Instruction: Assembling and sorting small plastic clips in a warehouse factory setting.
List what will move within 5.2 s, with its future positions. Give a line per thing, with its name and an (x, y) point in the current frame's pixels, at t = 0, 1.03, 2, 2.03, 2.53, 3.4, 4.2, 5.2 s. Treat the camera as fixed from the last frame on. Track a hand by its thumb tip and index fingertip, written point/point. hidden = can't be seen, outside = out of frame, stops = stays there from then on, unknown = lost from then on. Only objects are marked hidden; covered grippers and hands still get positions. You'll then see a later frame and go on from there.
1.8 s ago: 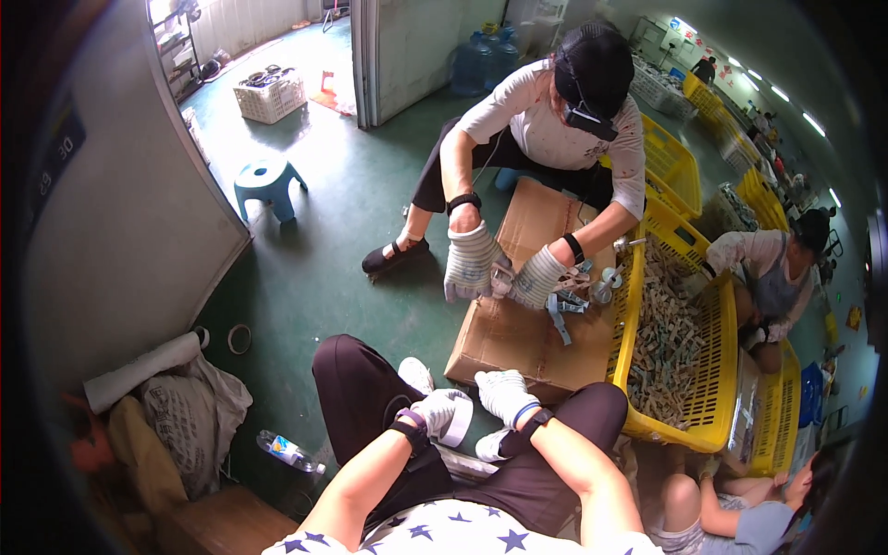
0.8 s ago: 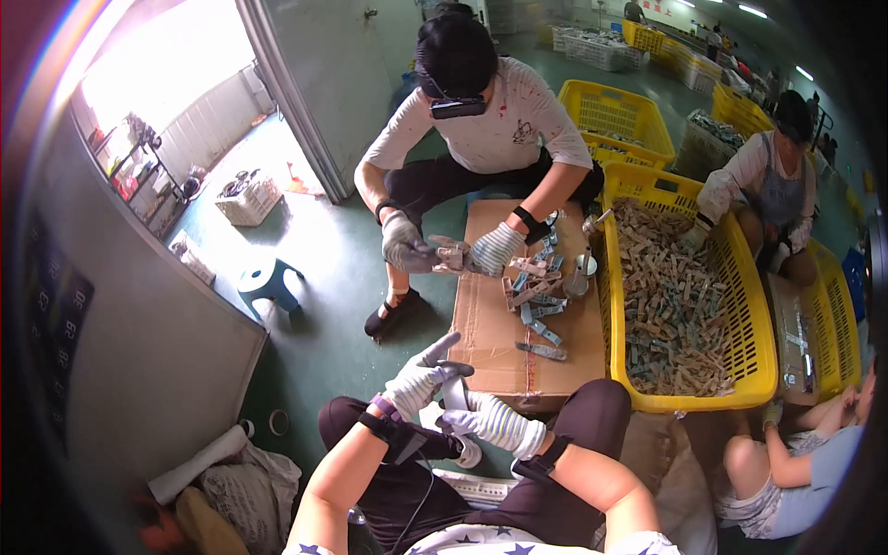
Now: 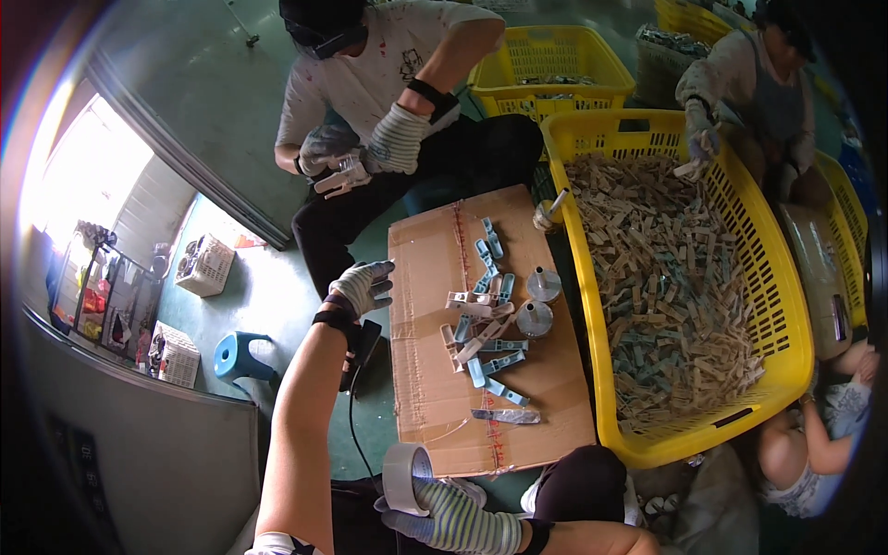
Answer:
roll of clear tape: (407, 479) (410, 463) (408, 467) (408, 467) (409, 465) (397, 511) (431, 511) (443, 515)
left hand: (397, 264)/(402, 264) (394, 270)/(401, 273) (401, 275)/(404, 277) (401, 275)/(404, 277) (403, 272)/(405, 274) (371, 322)/(372, 316) (425, 491)/(427, 462) (433, 500)/(448, 492)
right hand: (400, 521)/(404, 478) (356, 483)/(366, 460) (399, 479)/(400, 463) (399, 476)/(400, 460) (412, 488)/(406, 472) (390, 534)/(385, 509) (424, 502)/(420, 502) (427, 528)/(422, 521)

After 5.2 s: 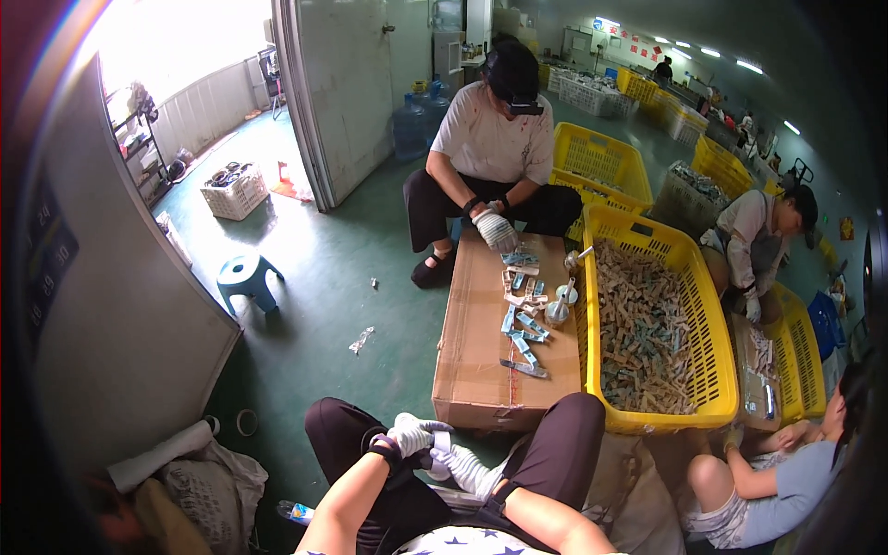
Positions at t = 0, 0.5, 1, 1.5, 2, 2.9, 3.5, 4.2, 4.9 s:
small metal funnel: (576, 258) (576, 258) (576, 258) (576, 258) (574, 258) (557, 260) stops
left hand: (428, 443)/(444, 437) (438, 440)/(449, 435) (441, 439)/(448, 435) (441, 440)/(445, 439) (436, 445)/(440, 445) (442, 456)/(449, 455) (443, 445)/(448, 445) (438, 445)/(445, 449) (436, 446)/(439, 450)
right hand: (432, 454)/(426, 449) (456, 445)/(446, 446) (445, 460)/(441, 463) (515, 378)/(512, 368) (587, 268)/(596, 257) (595, 276)/(602, 265) (645, 399)/(656, 391) (621, 381)/(643, 363) (583, 375)/(601, 358)

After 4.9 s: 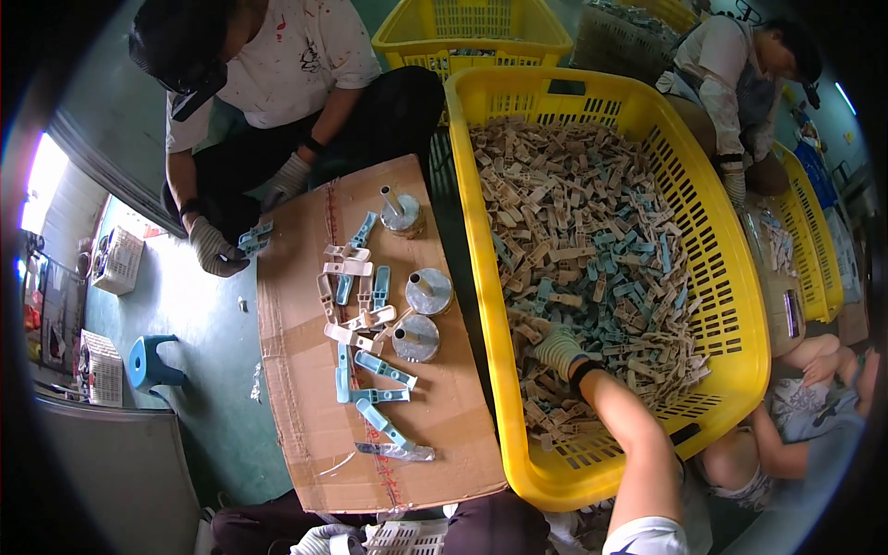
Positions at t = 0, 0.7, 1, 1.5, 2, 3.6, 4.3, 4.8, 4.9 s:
roll of clear tape: (341, 545) (351, 551) (366, 550) (379, 547) (383, 552) (366, 546) (356, 543) (349, 549) (380, 535)
handful of blue and beige clips: hidden (553, 287) (602, 253) (320, 245) (347, 261) (335, 259) stops
left hand: (347, 540)/(357, 534) (350, 540)/(361, 533) (363, 530)/(368, 527) (381, 540)/(385, 527) (382, 545)/(388, 532) (366, 528)/(377, 525) (356, 539)/(364, 534) (355, 536)/(365, 537) (362, 530)/(374, 532)
right hand: (535, 349)/(558, 308) (531, 315)/(538, 302) (576, 268)/(589, 221) (342, 242)/(353, 222) (365, 252)/(406, 222) (544, 340)/(577, 313) (500, 334)/(530, 303) (526, 326)/(532, 316) (559, 326)/(561, 322)

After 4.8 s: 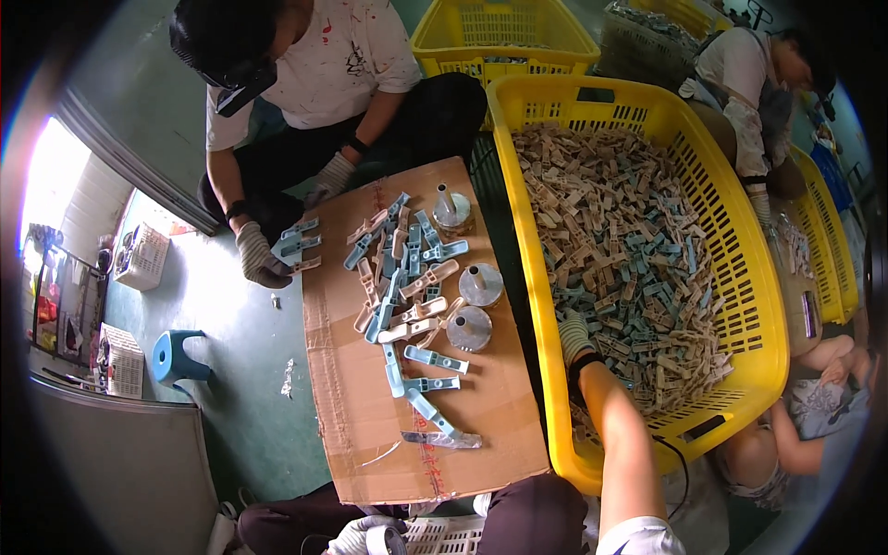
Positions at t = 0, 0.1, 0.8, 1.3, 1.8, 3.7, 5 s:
roll of clear tape: (384, 541) (418, 527) (401, 541) (413, 534) (414, 536) (404, 522) (406, 521)
handful of mostly blue clips: hidden hidden (645, 261) (414, 285) (402, 293) stops
left hand: (392, 528)/(401, 529) (400, 521)/(412, 524) (405, 523)/(411, 516) (417, 524)/(422, 512) (415, 523)/(419, 512) (402, 515)/(408, 502) (406, 514)/(410, 502)
right hand: (570, 324)/(576, 314) (601, 324)/(603, 320) (655, 238)/(651, 212) (429, 281)/(427, 267) (420, 294)/(431, 264) unknown

